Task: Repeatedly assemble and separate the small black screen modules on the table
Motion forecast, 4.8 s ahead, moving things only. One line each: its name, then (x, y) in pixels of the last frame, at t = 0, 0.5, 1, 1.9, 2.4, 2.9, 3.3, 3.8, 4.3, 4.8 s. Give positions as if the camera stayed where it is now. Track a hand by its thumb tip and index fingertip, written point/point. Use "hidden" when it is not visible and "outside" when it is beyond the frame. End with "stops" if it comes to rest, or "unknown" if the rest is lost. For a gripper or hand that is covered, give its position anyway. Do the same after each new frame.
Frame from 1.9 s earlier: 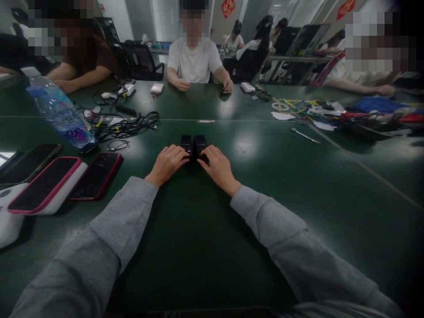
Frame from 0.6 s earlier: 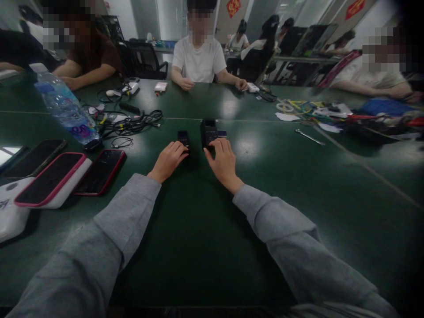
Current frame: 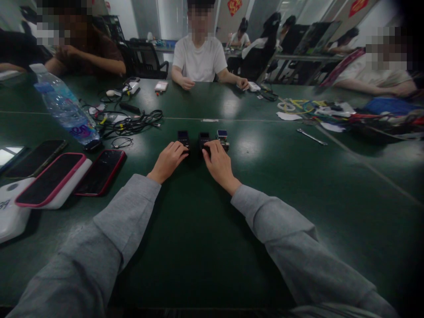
black module casing: (184, 143) (184, 143) (185, 134) (168, 145) (170, 144) stops
left hand: (187, 155)/(188, 151) (187, 155)/(187, 151) (186, 153)/(186, 149) (172, 156)/(173, 152) (173, 157)/(175, 151) (173, 157)/(175, 151) (172, 157)/(175, 152) (169, 155)/(174, 154) (172, 156)/(177, 151) (176, 159)/(174, 152)
right hand: (205, 151)/(203, 146) (203, 153)/(202, 142) (199, 157)/(197, 144) (199, 158)/(198, 143) (193, 166)/(186, 151) (193, 167)/(186, 153) (193, 167)/(186, 153) (193, 166)/(186, 153) (193, 167)/(186, 153) (191, 170)/(183, 154)

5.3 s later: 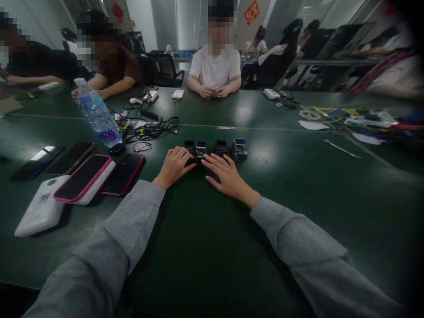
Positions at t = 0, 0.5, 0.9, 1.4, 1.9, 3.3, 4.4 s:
black module casing: (222, 149) (222, 152) (217, 154) (212, 154) stops
circuit board with small screen: (240, 148) (240, 148) (240, 148) (240, 148) (240, 148) (239, 150) (225, 155)
left hand: (195, 165)/(192, 159) (196, 165)/(194, 152) (197, 166)/(197, 149) (198, 166)/(200, 152) (200, 166)/(201, 156) (179, 145)/(177, 143) (185, 149)/(184, 146)
right hand: (209, 177)/(201, 162) (222, 162)/(223, 148) (219, 165)/(216, 153) (216, 168)/(212, 155) (215, 169)/(211, 155) (237, 155)/(235, 148) (230, 161)/(225, 155)

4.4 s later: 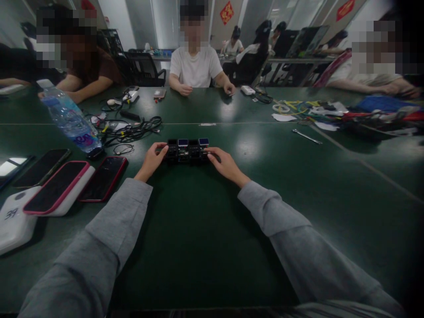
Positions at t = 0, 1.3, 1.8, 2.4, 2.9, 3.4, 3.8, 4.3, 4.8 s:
right hand: (210, 156)/(205, 150) (210, 154)/(207, 146) (210, 154)/(207, 146) (209, 154)/(207, 145) (210, 155)/(206, 146) (209, 155)/(207, 148) (199, 166)/(195, 151) (200, 163)/(193, 150) (200, 161)/(194, 149)

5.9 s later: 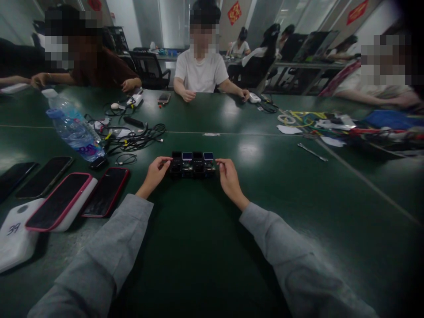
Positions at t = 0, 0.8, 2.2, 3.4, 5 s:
circuit board with small screen: (209, 164) (209, 167) (211, 164) (418, 254) hidden
right hand: (222, 165)/(216, 162) (210, 171)/(212, 164) (208, 174)/(212, 165) unknown

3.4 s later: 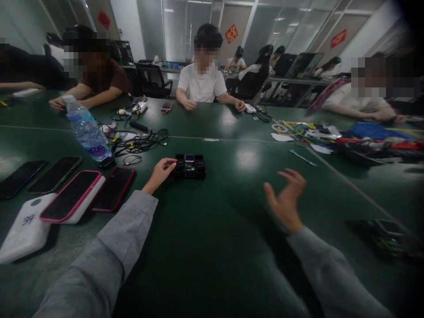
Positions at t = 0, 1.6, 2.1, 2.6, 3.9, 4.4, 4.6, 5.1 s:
black module casing: (180, 166) (180, 166) (180, 166) (180, 166) (188, 165) stops
black module casing: (199, 167) hidden hidden (338, 213) (209, 166) stops
circuit board with small screen: (189, 166) (189, 166) (189, 166) (189, 166) (198, 165) stops
left hand: (176, 165)/(176, 162) (177, 165)/(177, 162) (177, 165)/(177, 162) (178, 165)/(177, 162) (188, 179)/(187, 161) stops

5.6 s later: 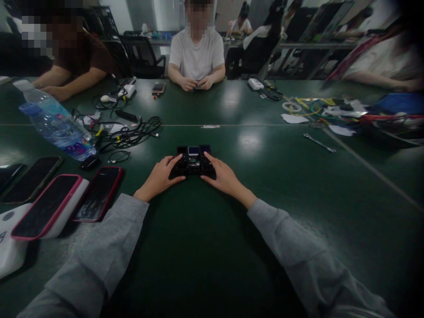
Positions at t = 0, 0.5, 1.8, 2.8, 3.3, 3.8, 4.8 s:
circuit board with small screen: (193, 160) (193, 160) (193, 160) (193, 161) (192, 163) (198, 173) (208, 199)
left hand: (184, 177)/(182, 155) (184, 177)/(182, 155) (184, 178)/(178, 152) (179, 172)/(177, 153) (175, 161)/(170, 150) (175, 161)/(171, 153) (175, 161)/(171, 154)
right hand: (203, 177)/(206, 153) (201, 178)/(206, 152) (207, 167)/(206, 153) (204, 172)/(201, 157) (201, 175)/(199, 158) (198, 179)/(197, 176) (213, 209)/(206, 191)

